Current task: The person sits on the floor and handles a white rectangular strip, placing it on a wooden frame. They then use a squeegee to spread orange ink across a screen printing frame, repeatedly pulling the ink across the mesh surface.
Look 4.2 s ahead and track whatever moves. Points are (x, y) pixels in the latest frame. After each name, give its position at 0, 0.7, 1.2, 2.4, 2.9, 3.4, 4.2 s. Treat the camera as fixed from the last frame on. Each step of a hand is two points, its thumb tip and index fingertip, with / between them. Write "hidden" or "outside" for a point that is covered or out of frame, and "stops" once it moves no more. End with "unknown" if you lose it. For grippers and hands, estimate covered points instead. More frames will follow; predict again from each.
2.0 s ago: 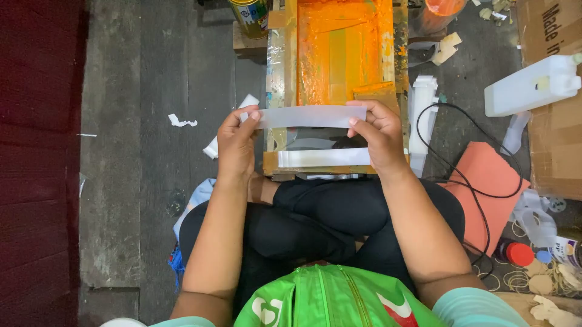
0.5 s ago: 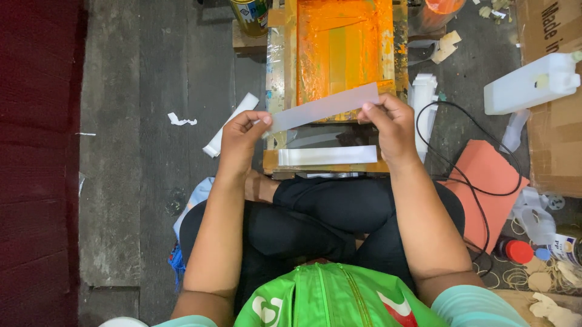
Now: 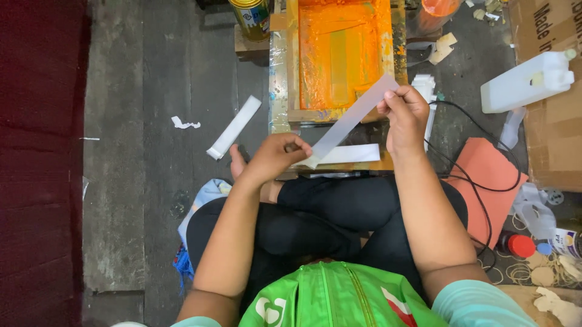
translucent white plastic strip: (353, 118) (315, 116) (246, 105) (213, 100) (236, 110) (247, 109) (249, 113)
left hand: (306, 154)/(308, 152) (265, 140)/(268, 138) (195, 131)/(197, 120) (179, 126)/(181, 113) (203, 126)/(212, 118) (228, 130)/(228, 127) (232, 142)/(226, 131)
right hand: (389, 92)/(389, 97) (355, 107)/(362, 103) (296, 98)/(301, 94) (248, 75)/(243, 71) (261, 89)/(259, 81) (268, 99)/(265, 86) (271, 104)/(262, 86)

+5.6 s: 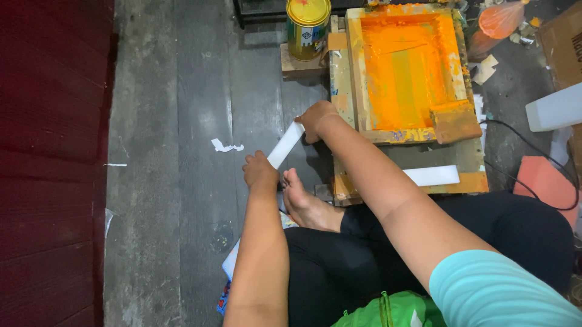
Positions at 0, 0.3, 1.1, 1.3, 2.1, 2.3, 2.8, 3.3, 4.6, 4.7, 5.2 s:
translucent white plastic strip: (286, 145) (286, 145) (286, 145) (285, 146) (285, 144) (284, 143) (282, 144) (282, 141) (272, 154) stops
left hand: (269, 174)/(260, 161) (270, 174)/(260, 160) (272, 176)/(260, 159) (271, 175)/(260, 159) (271, 171)/(259, 158) (271, 170)/(259, 157) (274, 156)/(252, 148) (293, 151)/(267, 130) (373, 210)/(373, 168) (375, 213)/(375, 171) (389, 208)/(384, 163)
right hand: (315, 136)/(298, 121) (313, 135)/(298, 120) (314, 136)/(298, 121) (313, 136)/(298, 121) (311, 136)/(298, 120) (311, 135)/(296, 120) (299, 141)/(288, 124) (399, 192)/(390, 173) (415, 196)/(412, 166) (413, 196)/(412, 165) (428, 184)/(415, 159)

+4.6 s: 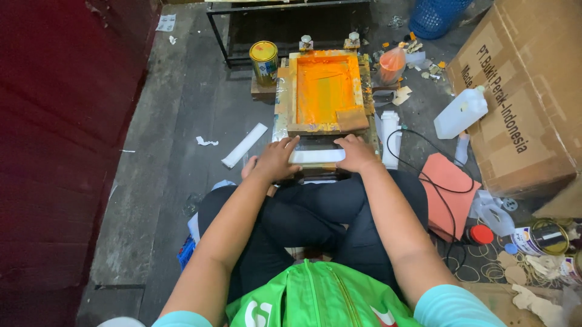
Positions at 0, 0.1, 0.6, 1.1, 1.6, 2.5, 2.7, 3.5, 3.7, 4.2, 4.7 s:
left hand: (299, 168)/(298, 137) (298, 169)/(298, 137) (304, 160)/(301, 128) (294, 157)/(296, 141) stops
right hand: (337, 164)/(336, 143) (336, 164)/(337, 143) (344, 152)/(337, 137) (339, 156)/(336, 144) stops

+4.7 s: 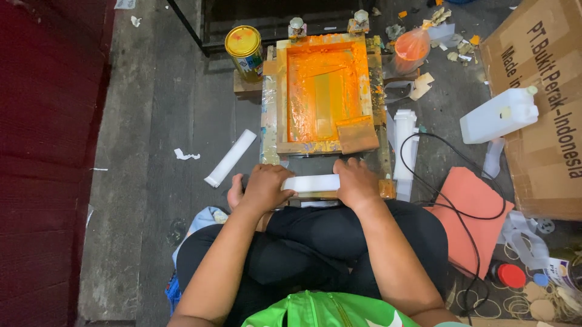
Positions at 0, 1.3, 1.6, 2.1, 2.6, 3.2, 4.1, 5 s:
translucent white plastic strip: (311, 183) (312, 182) (312, 175) (311, 157) (307, 156) (321, 154) (342, 172) (335, 164)
left hand: (293, 193)/(293, 177) (294, 191)/(293, 173) (289, 186)/(289, 166) (280, 161)/(273, 140) (264, 158)/(256, 140) (273, 158)/(271, 153) (305, 173)/(301, 176) (289, 163)/(286, 170)
right hand: (341, 189)/(339, 174) (340, 188)/(340, 175) (335, 185)/(336, 170) (332, 170)/(331, 150) (327, 166)/(343, 138) (325, 164)/(330, 142) (308, 174)/(301, 169) (320, 169)/(314, 157)

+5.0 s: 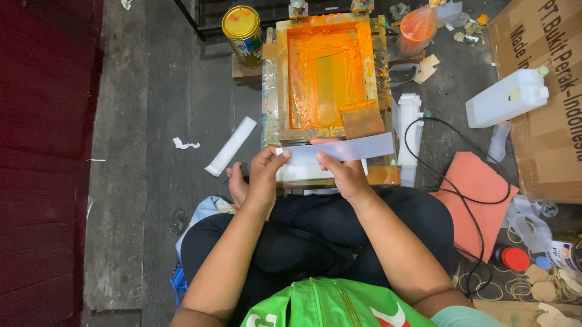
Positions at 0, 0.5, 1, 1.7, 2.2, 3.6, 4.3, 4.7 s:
translucent white plastic strip: (335, 151) (329, 148) (306, 140) (299, 136) (297, 137) (277, 155) (285, 164) (284, 162)
left hand: (287, 151)/(284, 158) (283, 146)/(283, 149) (260, 139)/(261, 141) (253, 136)/(252, 139) (251, 136)/(250, 139) (274, 152)/(283, 124) (297, 155)/(302, 133) (297, 154)/(311, 137)
right hand: (320, 156)/(313, 143) (329, 149)/(324, 135) (339, 142)/(335, 128) (342, 139)/(336, 128) (345, 136)/(341, 127) (320, 148)/(317, 142) (298, 165)/(296, 163) (297, 166)/(300, 173)

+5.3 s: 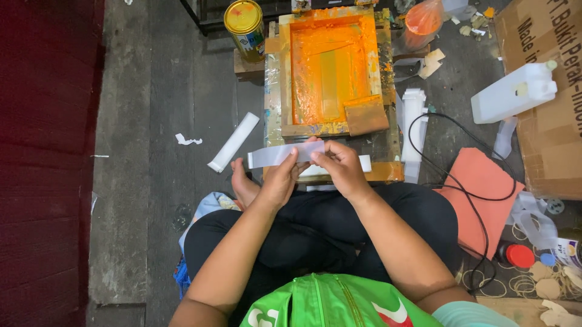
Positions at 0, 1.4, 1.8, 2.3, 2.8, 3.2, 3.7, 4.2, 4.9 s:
translucent white plastic strip: (287, 153) (310, 134) (310, 130) (312, 128) (314, 133) (314, 132) (316, 131) (334, 140) (354, 154)
left hand: (294, 148)/(308, 138) (267, 140)/(287, 142) (261, 136)/(273, 133) (264, 138)/(262, 132) (264, 137)/(262, 139) (259, 143)/(263, 136) (269, 140)/(264, 129) (284, 147)/(278, 137) (315, 164)/(311, 156)
right hand: (314, 155)/(316, 163) (362, 127)/(361, 130) (361, 128)/(364, 124) (360, 129)/(363, 124) (369, 129)/(371, 130) (359, 132)/(365, 129) (357, 126)/(373, 113) (323, 144)/(325, 135) (312, 158)/(304, 148)

